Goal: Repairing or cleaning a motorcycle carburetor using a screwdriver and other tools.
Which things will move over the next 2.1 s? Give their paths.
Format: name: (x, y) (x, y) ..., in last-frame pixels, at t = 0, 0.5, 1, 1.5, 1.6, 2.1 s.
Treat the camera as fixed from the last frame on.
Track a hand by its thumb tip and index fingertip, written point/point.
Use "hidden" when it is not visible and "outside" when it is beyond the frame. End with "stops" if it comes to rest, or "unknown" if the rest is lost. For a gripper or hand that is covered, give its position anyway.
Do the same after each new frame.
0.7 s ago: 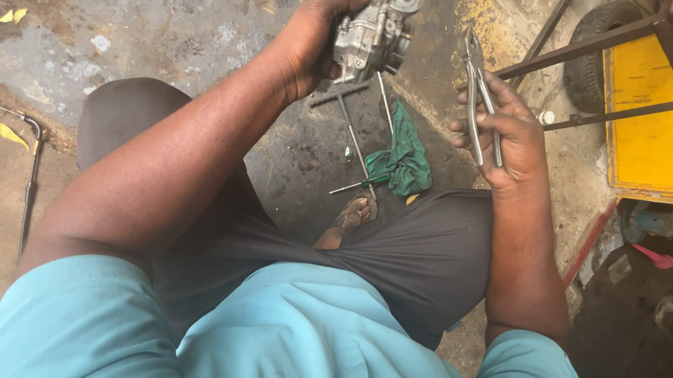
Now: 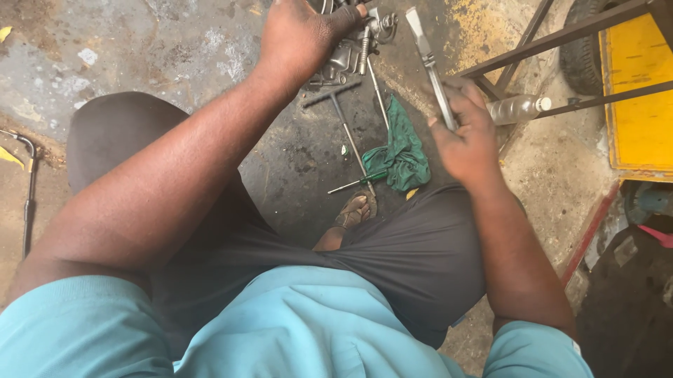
metal carburetor: (343, 42) (346, 44) (335, 45) (342, 50) (337, 59) (343, 39)
steel pliers: (432, 71) (419, 71) (406, 87) (411, 85) (418, 105) (418, 78)
left hand: (360, 12)/(336, 22) (360, 16)/(344, 10) (344, 17)/(333, 6) (355, 14)/outside (352, 36)/(344, 18) (347, 6)/outside
right hand: (433, 122)/(427, 92) (427, 121)/(424, 82) (431, 120)/(426, 90) (431, 134)/(425, 94) (433, 129)/(423, 101) (413, 138)/(409, 93)

